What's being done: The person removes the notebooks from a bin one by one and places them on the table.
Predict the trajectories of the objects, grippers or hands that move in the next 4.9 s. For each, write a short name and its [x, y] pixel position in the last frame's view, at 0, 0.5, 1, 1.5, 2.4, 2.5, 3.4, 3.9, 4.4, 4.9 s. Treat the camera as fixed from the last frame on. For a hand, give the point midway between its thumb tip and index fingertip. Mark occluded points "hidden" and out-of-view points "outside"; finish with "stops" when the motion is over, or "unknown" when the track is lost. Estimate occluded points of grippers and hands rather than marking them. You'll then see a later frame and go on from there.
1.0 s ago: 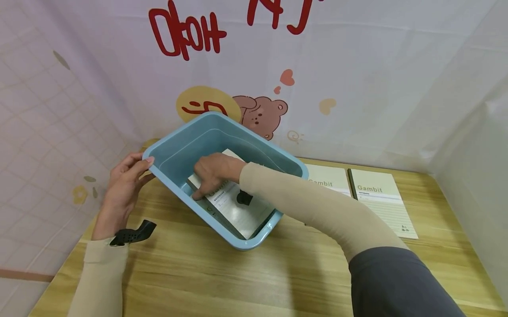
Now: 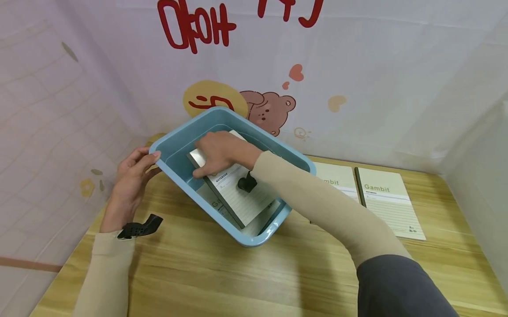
cream Gambit notebook: [236, 180] [236, 177] [242, 171] [271, 150] [350, 200] [352, 204] [393, 254] [406, 274] [405, 281] [409, 286]
right hand: [200, 167] [201, 147] [207, 138] [233, 102] [318, 158] [324, 164] [353, 204] [363, 224] [366, 232] [370, 243]

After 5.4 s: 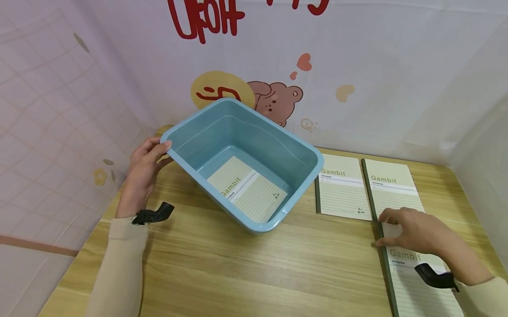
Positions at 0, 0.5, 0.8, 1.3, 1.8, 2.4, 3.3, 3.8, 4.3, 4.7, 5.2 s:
right hand: [381, 237] [388, 231] [382, 219] [362, 197] [336, 167] [306, 149] [259, 123] [217, 134] [208, 157] [208, 172] [215, 181]

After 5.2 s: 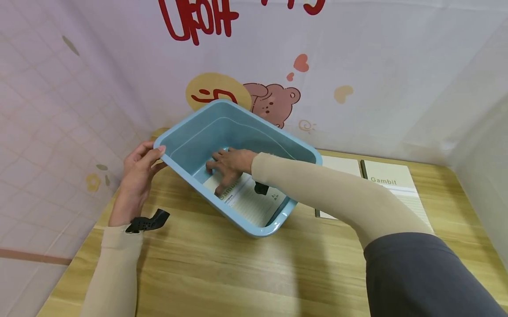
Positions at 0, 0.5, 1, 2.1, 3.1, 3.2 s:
cream Gambit notebook: [245, 194] [248, 194] [249, 194] [240, 166] [249, 154] [251, 153]
right hand: [211, 184] [216, 183] [215, 183] [203, 148] [213, 116] [215, 114]

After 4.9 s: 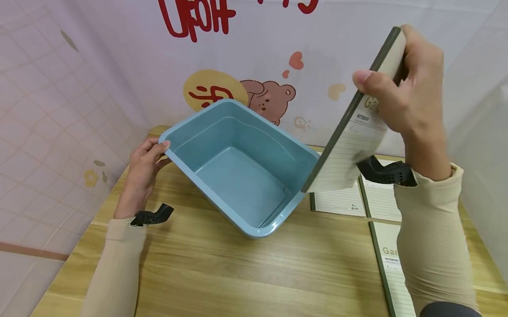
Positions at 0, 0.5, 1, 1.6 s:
cream Gambit notebook: [359, 122] [364, 184] [349, 237] [355, 269]
right hand: [374, 72] [361, 142] [331, 200] [326, 229]

